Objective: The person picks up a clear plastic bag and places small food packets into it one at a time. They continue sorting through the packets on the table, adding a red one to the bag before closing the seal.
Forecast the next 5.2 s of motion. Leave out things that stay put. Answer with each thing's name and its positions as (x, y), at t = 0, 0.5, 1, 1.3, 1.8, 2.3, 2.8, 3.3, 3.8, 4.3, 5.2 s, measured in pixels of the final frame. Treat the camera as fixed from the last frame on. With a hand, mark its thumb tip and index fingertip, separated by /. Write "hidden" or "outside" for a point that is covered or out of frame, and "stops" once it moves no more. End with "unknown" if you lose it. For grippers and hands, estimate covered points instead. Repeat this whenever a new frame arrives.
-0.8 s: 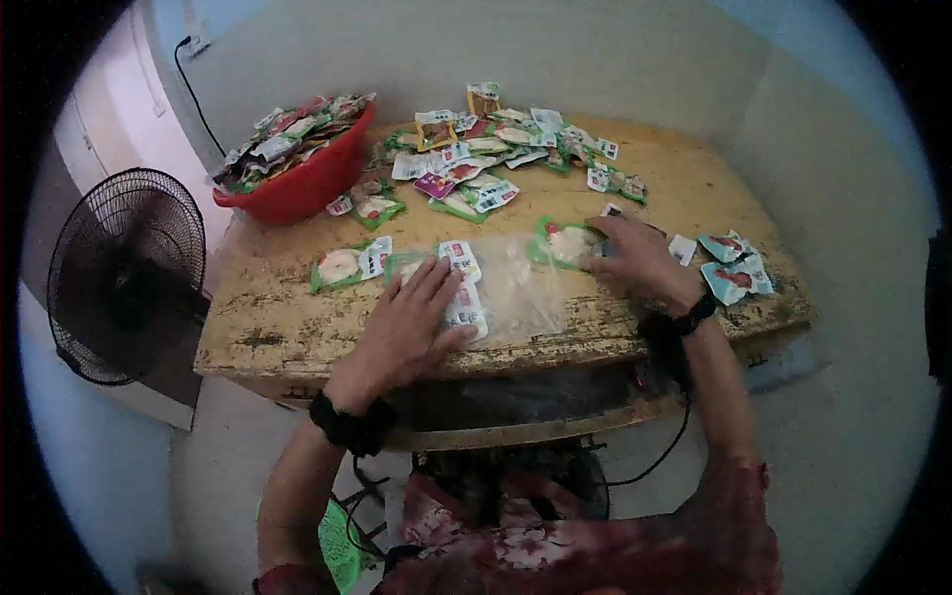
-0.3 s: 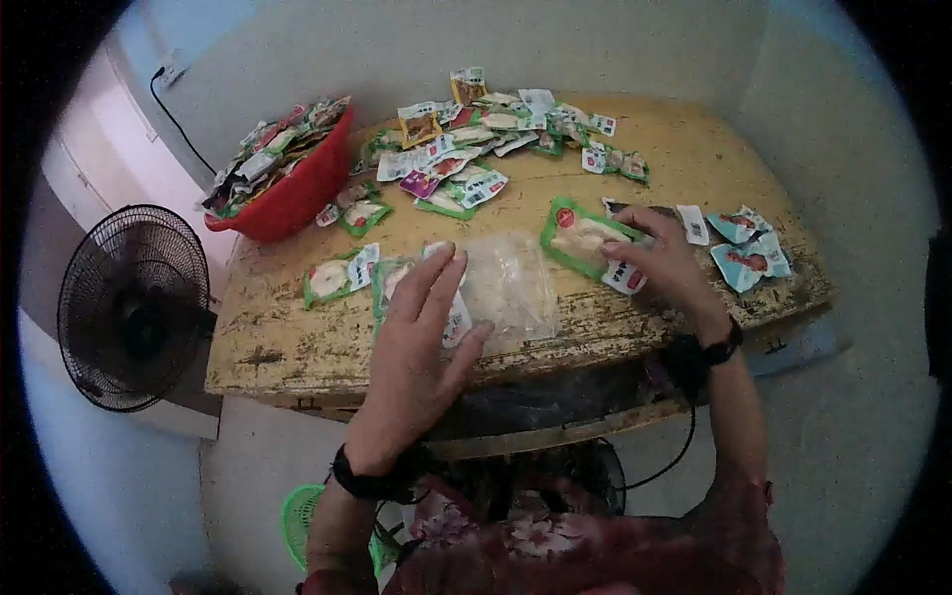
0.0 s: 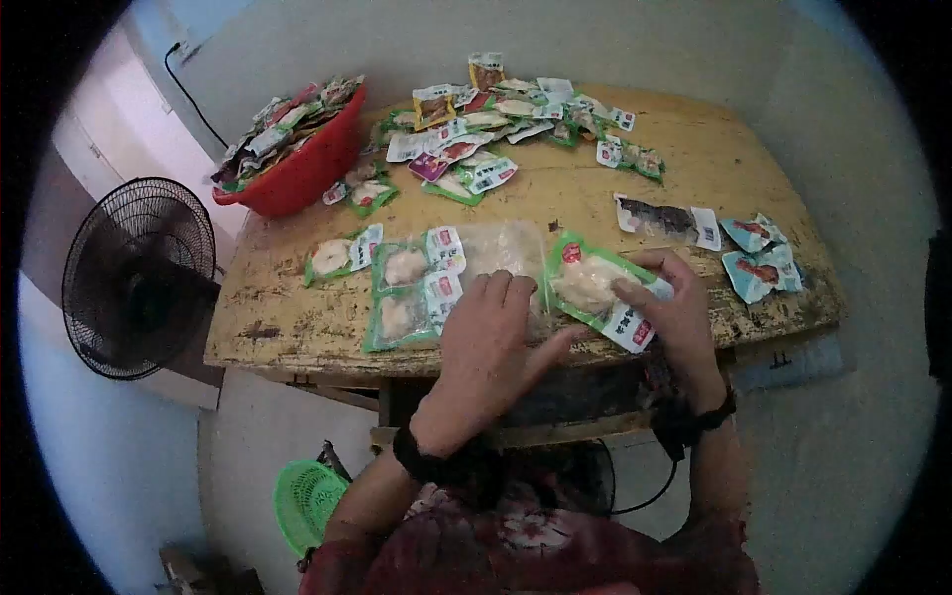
clear plastic zip bag with small green packets: (454, 286) (449, 281) (453, 285) (444, 295) (449, 285) (448, 292) (446, 293) (451, 293) (441, 297) (470, 297) (450, 296)
large green and white food packet: (601, 292) (587, 304) (467, 309) (411, 319) (387, 319) (401, 316) (398, 321) (385, 319) (397, 322) (417, 322) (408, 316)
purple and white food packet: (440, 159) (440, 159) (440, 159) (440, 159) (440, 159) (438, 161) (458, 154) (554, 209) (523, 324) (583, 310) (549, 305)
left hand: (561, 327)/(531, 288) (534, 325)/(523, 313) (535, 351)/(531, 324) (526, 352)/(519, 328) (469, 319)/(461, 309) (466, 333)/(461, 322) (462, 339)/(456, 324) (477, 334)/(463, 306) (490, 311)/(498, 290) (558, 335)/(541, 297) (519, 337)/(518, 320)
right hand: (618, 289)/(628, 270) (616, 299)/(616, 272) (509, 293)/(501, 268) (453, 303)/(443, 270) (525, 277)/(508, 273) (457, 162)/(439, 144) (454, 149)/(441, 139) (564, 238)/(567, 210) (559, 383)/(557, 366) (614, 337)/(624, 315) (581, 298)/(579, 284)

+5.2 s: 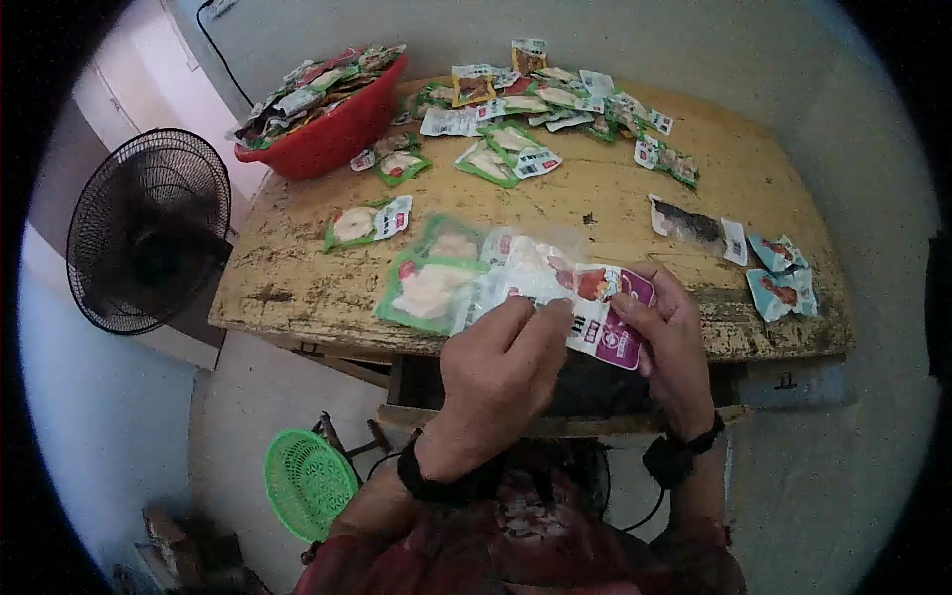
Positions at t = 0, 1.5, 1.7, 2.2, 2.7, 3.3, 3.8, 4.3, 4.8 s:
clear plastic zip bag with small green packets: (479, 277) (492, 276) (508, 270) (478, 249) (452, 206) (428, 211) (454, 222) (439, 200) (446, 183)
large green and white food packet: (443, 293) (477, 296) (479, 296) (468, 302) (506, 238) (493, 226) (492, 253) (490, 235) (505, 224)
purple and white food packet: (577, 297) (494, 242) (496, 240) (440, 237) (413, 238) (379, 263) (406, 267) (393, 258) (409, 245)
left hand: (556, 327)/(558, 309) (484, 255)/(482, 185) (485, 264)/(486, 198) (441, 260)/(430, 221) (425, 256)/(414, 240) (430, 281)/(419, 249) (391, 208)/(403, 187) (342, 165)/(353, 138) (384, 144)/(378, 84)
right hand: (619, 294)/(616, 280) (560, 269)/(534, 230) (575, 251)/(561, 220) (625, 214)/(620, 201) (489, 265)/(499, 222) (493, 258)/(492, 206) (534, 169)/(522, 159) (540, 91)/(527, 99) (544, 76)/(528, 78)

